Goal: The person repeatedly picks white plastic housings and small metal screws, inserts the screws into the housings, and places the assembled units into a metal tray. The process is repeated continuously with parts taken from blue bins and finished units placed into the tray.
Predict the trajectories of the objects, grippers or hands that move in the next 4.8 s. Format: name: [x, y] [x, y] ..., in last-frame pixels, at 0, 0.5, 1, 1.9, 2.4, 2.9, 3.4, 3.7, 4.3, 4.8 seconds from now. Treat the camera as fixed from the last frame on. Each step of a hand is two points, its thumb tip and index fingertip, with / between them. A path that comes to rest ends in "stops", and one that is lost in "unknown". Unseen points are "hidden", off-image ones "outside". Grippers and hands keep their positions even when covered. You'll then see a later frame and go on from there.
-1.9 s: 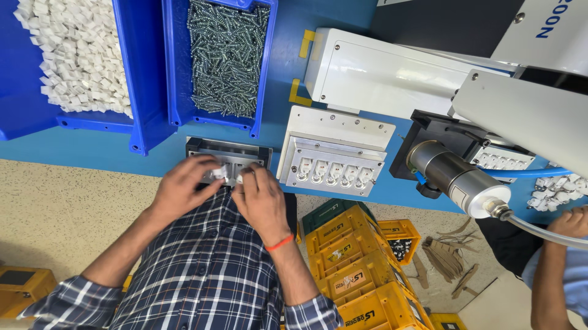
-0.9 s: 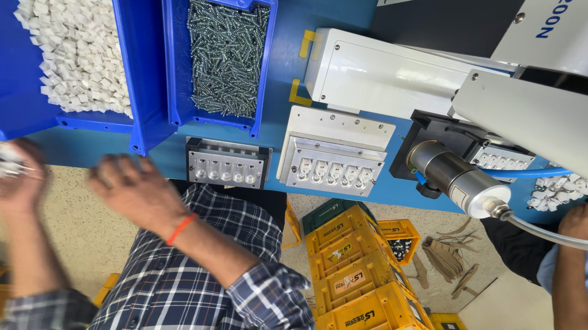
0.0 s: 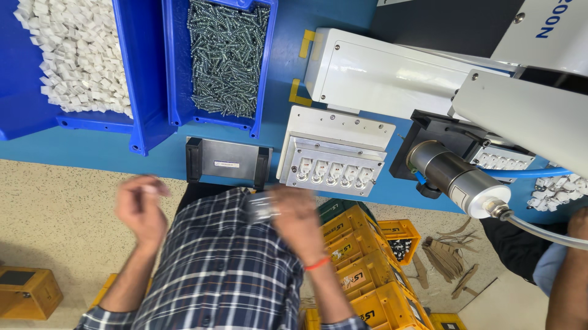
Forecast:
metal five-slot tray with white housings: [334, 171] [335, 173] [329, 208] [230, 172] [230, 171] [236, 165] stops
metal five-slot tray with white housings: [503, 160] [503, 160] [502, 160] [337, 179] [345, 167] stops
left hand: [149, 185]/[150, 182] [326, 181]/[345, 152] [301, 210]/[312, 192] [227, 187]/[234, 154] [230, 187]/[233, 153] [238, 202]/[229, 176] [245, 130]/[244, 108] [227, 72]/[257, 21] [225, 59]/[238, 37] [229, 71]/[218, 52]
right hand: [276, 209]/[273, 194] [444, 200]/[449, 189] [501, 149]/[506, 144] [332, 200]/[338, 154] [347, 206]/[384, 166] [441, 140]/[446, 137] [451, 156]/[475, 148] [373, 200]/[378, 191] [347, 205]/[349, 198] [330, 200]/[331, 193]

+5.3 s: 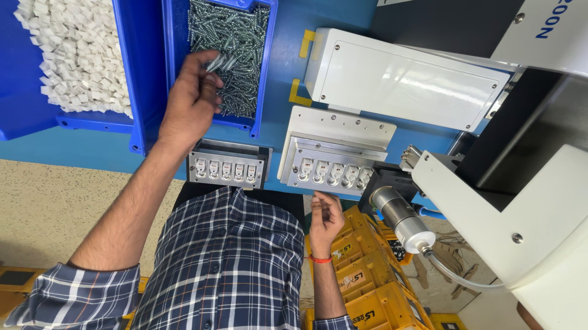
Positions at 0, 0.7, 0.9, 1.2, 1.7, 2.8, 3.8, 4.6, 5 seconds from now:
handful of small metal screws: [219, 63] [213, 96] [213, 97] [214, 105] [205, 218] [185, 212] [161, 198] [170, 199] [186, 199]
left hand: [212, 82]/[218, 56] [212, 89]/[221, 82] [209, 89]/[219, 84] [211, 100]/[223, 97] [207, 225]/[213, 215] [188, 216]/[198, 214] [164, 200]/[173, 197] [174, 199]/[182, 196] [192, 204]/[201, 198]
right hand: [315, 199]/[315, 193] [302, 197]/[303, 191] [300, 199]/[301, 192] [291, 203]/[291, 196] [214, 238]/[218, 221] [195, 234]/[200, 225] [224, 198]/[227, 193] [250, 183]/[253, 177] [246, 184]/[248, 172]

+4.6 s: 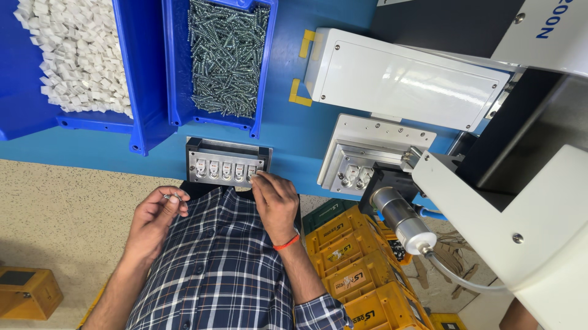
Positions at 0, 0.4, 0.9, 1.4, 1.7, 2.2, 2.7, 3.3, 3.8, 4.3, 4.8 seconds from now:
handful of small metal screws: [172, 197] [188, 198] [210, 199] [193, 195] [198, 202] [201, 202] [198, 197] [178, 185] [185, 191] [191, 187] [181, 188]
left hand: [175, 198]/[184, 194] [194, 203]/[203, 197] [219, 207]/[227, 199] [194, 200]/[204, 188] [198, 207]/[205, 196] [198, 203]/[204, 201] [196, 199]/[206, 194] [179, 185]/[188, 182] [185, 192]/[192, 190] [190, 190]/[200, 184] [181, 193]/[190, 184]
right hand: [253, 182]/[255, 176] [248, 183]/[250, 171] [226, 212]/[229, 206] [237, 178]/[240, 172] [211, 204]/[207, 195] [209, 206]/[210, 198] [206, 202]/[211, 197] [220, 187]/[227, 183] [224, 182]/[221, 173] [204, 197]/[209, 190] [210, 178]/[209, 171]

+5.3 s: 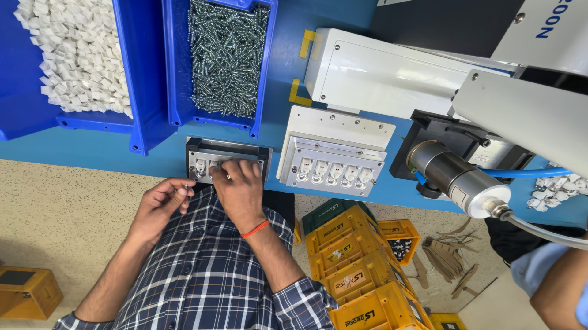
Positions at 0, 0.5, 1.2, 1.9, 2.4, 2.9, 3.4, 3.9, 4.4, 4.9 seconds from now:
handful of small white plastic pieces: hidden hidden hidden hidden hidden [89, 81] [168, 204] [179, 209] [173, 201] [175, 195]
left hand: [184, 191]/[193, 186] [187, 192]/[195, 187] [163, 191]/[170, 175] [120, 150]/[77, 119] [125, 75]/[122, 62] [77, 63]/[80, 75] [174, 207]/[183, 205] [187, 211]/[199, 202] [169, 199]/[179, 201] [177, 193]/[190, 191]
right hand: [212, 174]/[214, 170] [205, 188]/[200, 177] [204, 179]/[203, 171] [198, 201]/[206, 191] [221, 205]/[227, 198] [213, 212]/[219, 201] [177, 235]/[177, 215] [194, 217]/[196, 208] [245, 197]/[246, 192] [256, 191]/[256, 181]

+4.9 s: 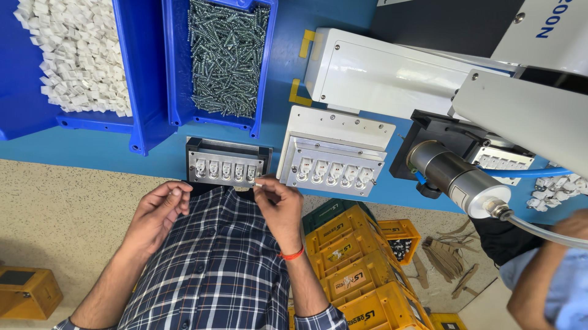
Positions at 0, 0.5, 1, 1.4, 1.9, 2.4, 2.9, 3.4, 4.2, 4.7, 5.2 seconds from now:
handful of small white plastic pieces: [175, 194] [175, 191] [179, 192] [197, 192] [195, 191] [182, 186] [186, 188] [191, 185] [184, 183] [181, 186] [178, 189]
left hand: [177, 192]/[190, 190] [177, 192]/[187, 181] [180, 192]/[189, 185] [191, 189]/[204, 192] [196, 188]/[211, 182] [185, 185]/[198, 181] [190, 188]/[198, 183] [192, 187]/[204, 179] [182, 182]/[195, 172] [203, 193]/[215, 176] [201, 192]/[213, 180]
right hand: [256, 190]/[256, 180] [253, 179]/[253, 173] [251, 175]/[252, 169] [229, 192]/[234, 180] [237, 180]/[238, 175] [237, 175]/[238, 170] [237, 172]/[237, 164] [228, 179]/[226, 172] [220, 172]/[221, 166] [199, 202]/[193, 191] [203, 195]/[205, 186]

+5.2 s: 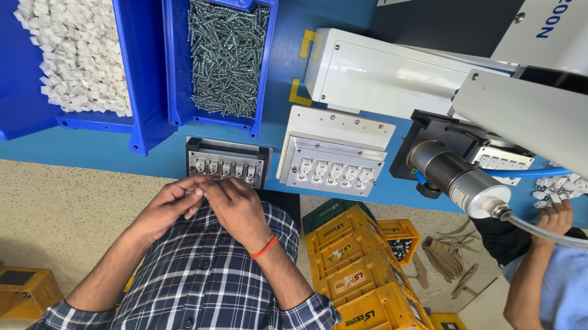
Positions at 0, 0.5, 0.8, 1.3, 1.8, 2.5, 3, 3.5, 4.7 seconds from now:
handful of small white plastic pieces: [181, 188] [178, 191] [177, 189] [160, 182] [166, 180] [169, 174] [166, 173] [155, 171] [153, 173]
left hand: [203, 191]/[215, 179] [195, 197]/[202, 183] [184, 190]/[194, 180] [160, 182]/[173, 180] [166, 181]/[177, 176] [165, 175]/[177, 169] [162, 175]/[172, 169] [153, 171]/[164, 165] [147, 175]/[157, 167]
right hand: [205, 194]/[208, 185] [198, 199]/[196, 189] [195, 196]/[197, 189] [212, 171]/[211, 165] [212, 168]/[211, 165] [213, 168]/[213, 166] [211, 171]/[211, 170] [214, 169]/[214, 170] [216, 172]/[215, 170]

